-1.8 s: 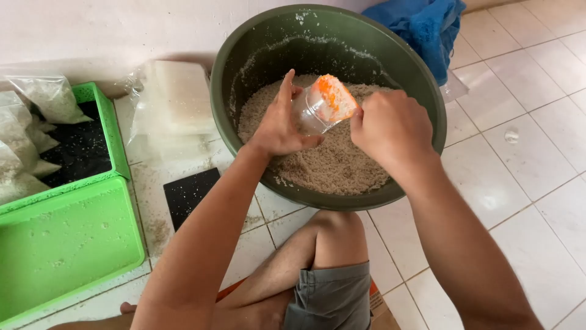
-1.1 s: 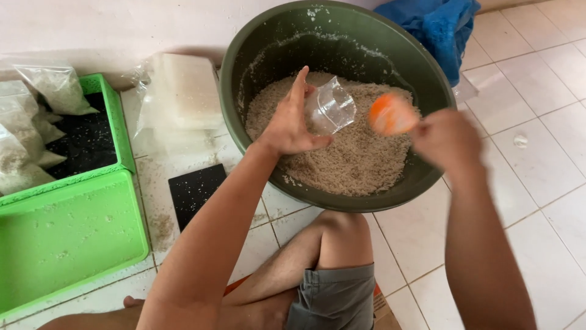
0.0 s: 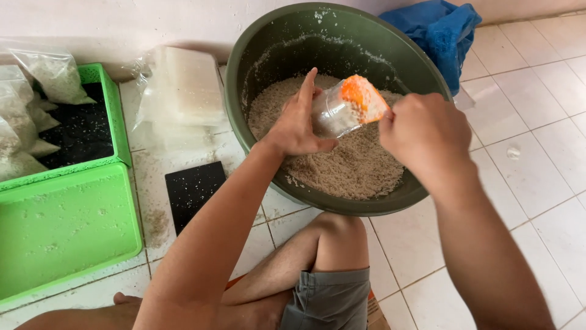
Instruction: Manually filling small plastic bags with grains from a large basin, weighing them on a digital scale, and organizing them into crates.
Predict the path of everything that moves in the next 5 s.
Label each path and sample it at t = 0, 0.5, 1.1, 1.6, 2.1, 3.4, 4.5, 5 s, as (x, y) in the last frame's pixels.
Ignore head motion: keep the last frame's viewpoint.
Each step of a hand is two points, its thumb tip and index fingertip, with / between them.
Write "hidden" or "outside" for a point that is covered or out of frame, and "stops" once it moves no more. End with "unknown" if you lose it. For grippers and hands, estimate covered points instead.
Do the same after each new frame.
orange plastic scoop: (367, 101) (412, 87) (371, 139) (372, 142) (371, 148) (365, 153) (364, 150) (363, 129)
small zip bag of grains: (333, 112) (332, 108) (271, 116) (285, 120) (286, 56) (190, 192) (186, 198) (186, 198)
left hand: (332, 143)/(313, 71) (327, 138)/(304, 66) (257, 123)/(258, 57) (277, 101)/(280, 90) (229, 23)/(230, 4) (160, 205)/(162, 202) (131, 217)/(118, 197) (105, 273)/(99, 267)
right hand: (389, 118)/(407, 138) (431, 114)/(435, 124) (389, 157)/(397, 166) (395, 156)/(401, 176) (394, 166)/(398, 170) (388, 171)/(393, 175) (386, 165)/(392, 164) (388, 145)/(392, 150)

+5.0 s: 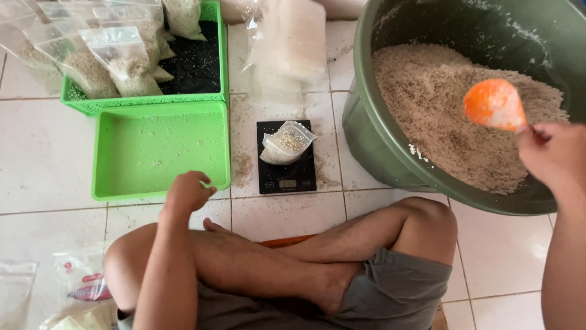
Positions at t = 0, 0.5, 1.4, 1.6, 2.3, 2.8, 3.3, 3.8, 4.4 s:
orange plastic scoop: (500, 109) (470, 102) (453, 125) stops
left hand: (212, 192)/(207, 186) (233, 160)/(226, 150) (268, 155)/(269, 129) (270, 147)/(269, 135) (266, 148)/(268, 137) (272, 146)/(271, 144) (270, 145)/(269, 143) (267, 144)/(267, 142) (276, 146)/(267, 130)
right hand: (530, 132)/(532, 139) (498, 122)/(504, 130) (420, 183)/(435, 144) (306, 155)/(325, 120) (309, 146)/(308, 141) stops

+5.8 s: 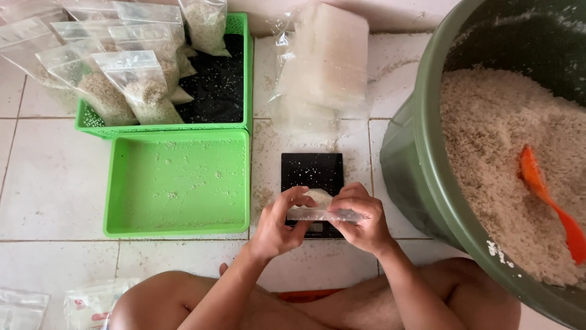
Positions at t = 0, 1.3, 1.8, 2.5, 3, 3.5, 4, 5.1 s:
left hand: (311, 214)/(306, 188) (304, 209)/(303, 199) (312, 211)/(305, 198) (316, 212)/(310, 195) (314, 211)/(303, 197) (313, 210)/(300, 197) (315, 211)/(303, 197) (302, 208)/(292, 182)
right hand: (326, 215)/(329, 210) (331, 209)/(331, 209) (329, 209)/(331, 209) (323, 213)/(323, 212) (333, 209)/(334, 207) (341, 209)/(344, 209) (339, 209)/(340, 208) (331, 206)/(334, 206)

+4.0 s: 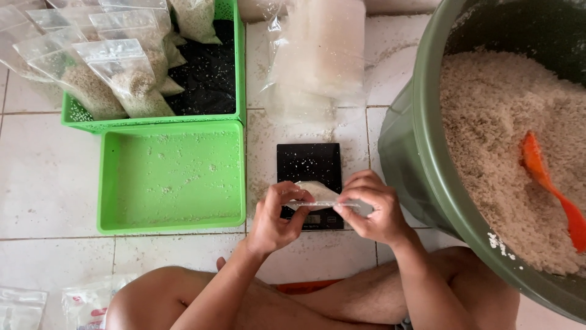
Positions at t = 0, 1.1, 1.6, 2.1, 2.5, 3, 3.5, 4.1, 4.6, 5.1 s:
small zip bag of grains: (314, 195) (311, 194) (311, 195) (312, 192) (295, 175) (212, 43) (184, 22) (186, 25) (192, 6) (186, 10)
left hand: (312, 205)/(298, 192) (299, 202)/(286, 177) (296, 201)/(293, 184) (290, 193)/(292, 187) (272, 173)/(273, 164) (177, 34)/(176, 38) (149, 15)/(153, 12) (210, 43)/(163, 31) (212, 23)/(167, 12) (215, 36)/(169, 22)
right hand: (336, 202)/(338, 201) (328, 200)/(331, 200) (330, 200)/(331, 199) (337, 194)/(343, 181) (338, 197)/(346, 167) (336, 208)/(342, 180) (351, 216)/(347, 194) (353, 198)/(349, 203) unknown

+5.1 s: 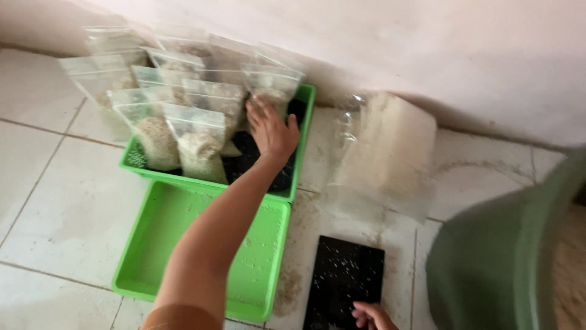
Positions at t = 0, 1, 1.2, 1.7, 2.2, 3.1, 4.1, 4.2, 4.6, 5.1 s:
small zip bag of grains: (272, 90) (282, 108) stops
left hand: (291, 117)/(256, 98) (380, 222)/(402, 197) (382, 207)/(402, 182) (384, 192)/(395, 184) (394, 190)/(397, 182) (400, 191)/(385, 177) (408, 194)/(395, 205) (408, 195)/(396, 207) (410, 197)/(396, 198) (406, 198)/(403, 195)
right hand: (360, 327)/(355, 307) outside/(369, 314) outside/(371, 317) outside/(368, 319) stops

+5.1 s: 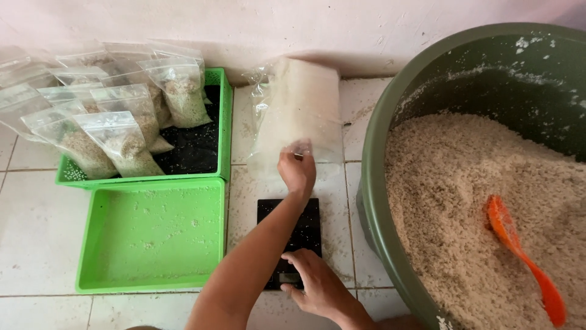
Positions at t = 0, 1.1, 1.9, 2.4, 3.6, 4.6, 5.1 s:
empty clear zip bag: (298, 139) (293, 222) (311, 295) (304, 315) outside (296, 329) outside
left hand: (309, 146)/(308, 145) (265, 230)/(271, 233) (312, 325)/(265, 280) outside/(273, 304) outside/(261, 323) outside/(283, 320) outside
right hand: (288, 287)/(283, 256) (324, 240)/(330, 224) (331, 307)/(333, 288) outside/(329, 296) outside outside outside

